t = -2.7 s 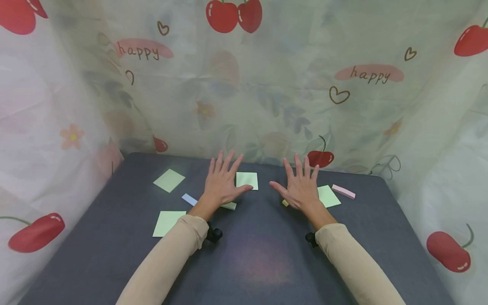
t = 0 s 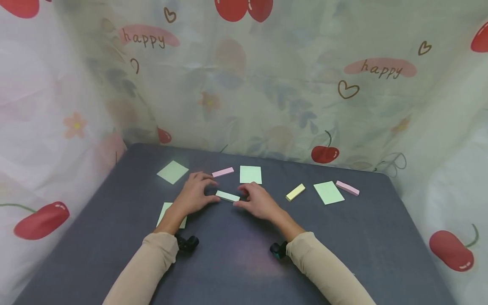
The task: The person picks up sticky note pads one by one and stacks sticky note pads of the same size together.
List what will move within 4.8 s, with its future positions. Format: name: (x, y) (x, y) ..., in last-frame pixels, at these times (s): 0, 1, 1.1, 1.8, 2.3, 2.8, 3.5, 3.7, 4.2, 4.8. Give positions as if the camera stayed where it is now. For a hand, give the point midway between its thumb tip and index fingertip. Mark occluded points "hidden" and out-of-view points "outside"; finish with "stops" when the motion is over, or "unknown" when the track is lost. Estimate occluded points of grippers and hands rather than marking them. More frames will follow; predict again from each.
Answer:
narrow green sticky note pad: (227, 197) (229, 197) (229, 196) (236, 187) (243, 182) (247, 178) (255, 190) (255, 193) (256, 199) (256, 198)
left hand: (220, 191) (221, 192) (222, 191) (228, 185) (236, 181) (240, 182) (246, 190) (246, 194) (247, 198) (246, 199)
right hand: (236, 194) (236, 198) (237, 197) (243, 189) (250, 185) (254, 185) (262, 193) (262, 196) stops

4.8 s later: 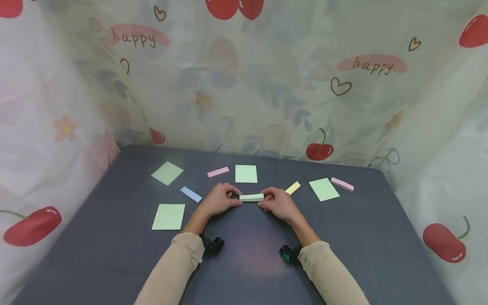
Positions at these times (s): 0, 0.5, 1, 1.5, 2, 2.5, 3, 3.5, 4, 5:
narrow yellow sticky note pad: (292, 188) (292, 188) (292, 188) (292, 188) (292, 188) (287, 192) (288, 195) (285, 189) (283, 186) (272, 185)
right hand: (258, 198) (258, 197) (260, 194) (268, 188) (280, 185) (289, 186) (291, 193) (287, 189) (285, 186) (275, 184)

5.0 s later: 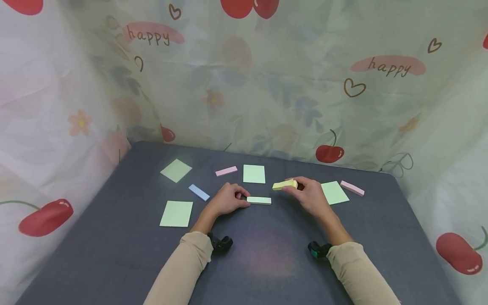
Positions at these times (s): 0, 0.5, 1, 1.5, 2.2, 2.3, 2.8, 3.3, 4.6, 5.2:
narrow yellow sticky note pad: (284, 185) (275, 187) (266, 195) (261, 197) stops
left hand: (250, 199) (250, 199) (250, 199) (250, 199) (250, 198) (250, 198) (250, 199) (250, 199) (231, 167) (226, 169)
right hand: (283, 185) (275, 189) (265, 195) (263, 197) (263, 198) (265, 198) stops

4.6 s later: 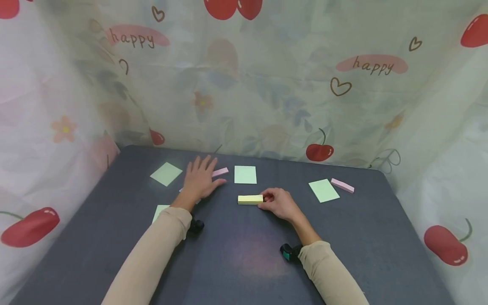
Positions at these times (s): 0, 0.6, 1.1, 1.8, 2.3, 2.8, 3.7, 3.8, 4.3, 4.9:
narrow pink sticky note pad: (220, 172) (219, 172) (220, 172) (230, 168) (237, 171) (246, 182) (252, 196) stops
left hand: (222, 168) (217, 170) (218, 170) (226, 169) (234, 173) (242, 182) (249, 194) (249, 195) (245, 195) (243, 198)

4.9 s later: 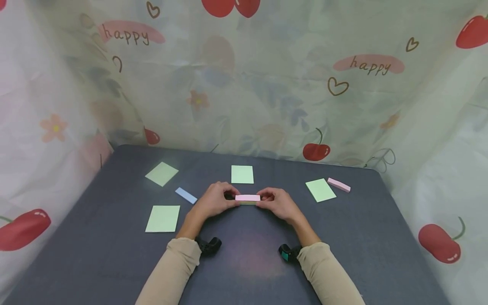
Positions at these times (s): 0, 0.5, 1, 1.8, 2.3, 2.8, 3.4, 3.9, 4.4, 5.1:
right hand: (256, 198) (256, 198) (256, 199) (260, 181) (268, 175) (285, 175) (307, 175) (321, 179) (327, 182) (336, 187)

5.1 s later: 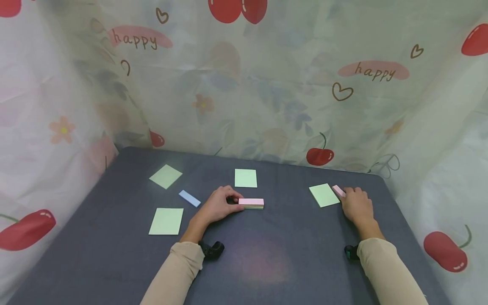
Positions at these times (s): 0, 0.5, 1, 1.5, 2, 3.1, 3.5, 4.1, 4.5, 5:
narrow pink sticky note pad: (341, 192) (340, 187) (318, 179) (298, 181) (283, 184) (277, 185) (273, 181) (261, 193) (258, 196) (254, 198)
right hand: (340, 191) (338, 187) (317, 179) (295, 179) (281, 183) (277, 183) (276, 180) (266, 192) (263, 196) (259, 199)

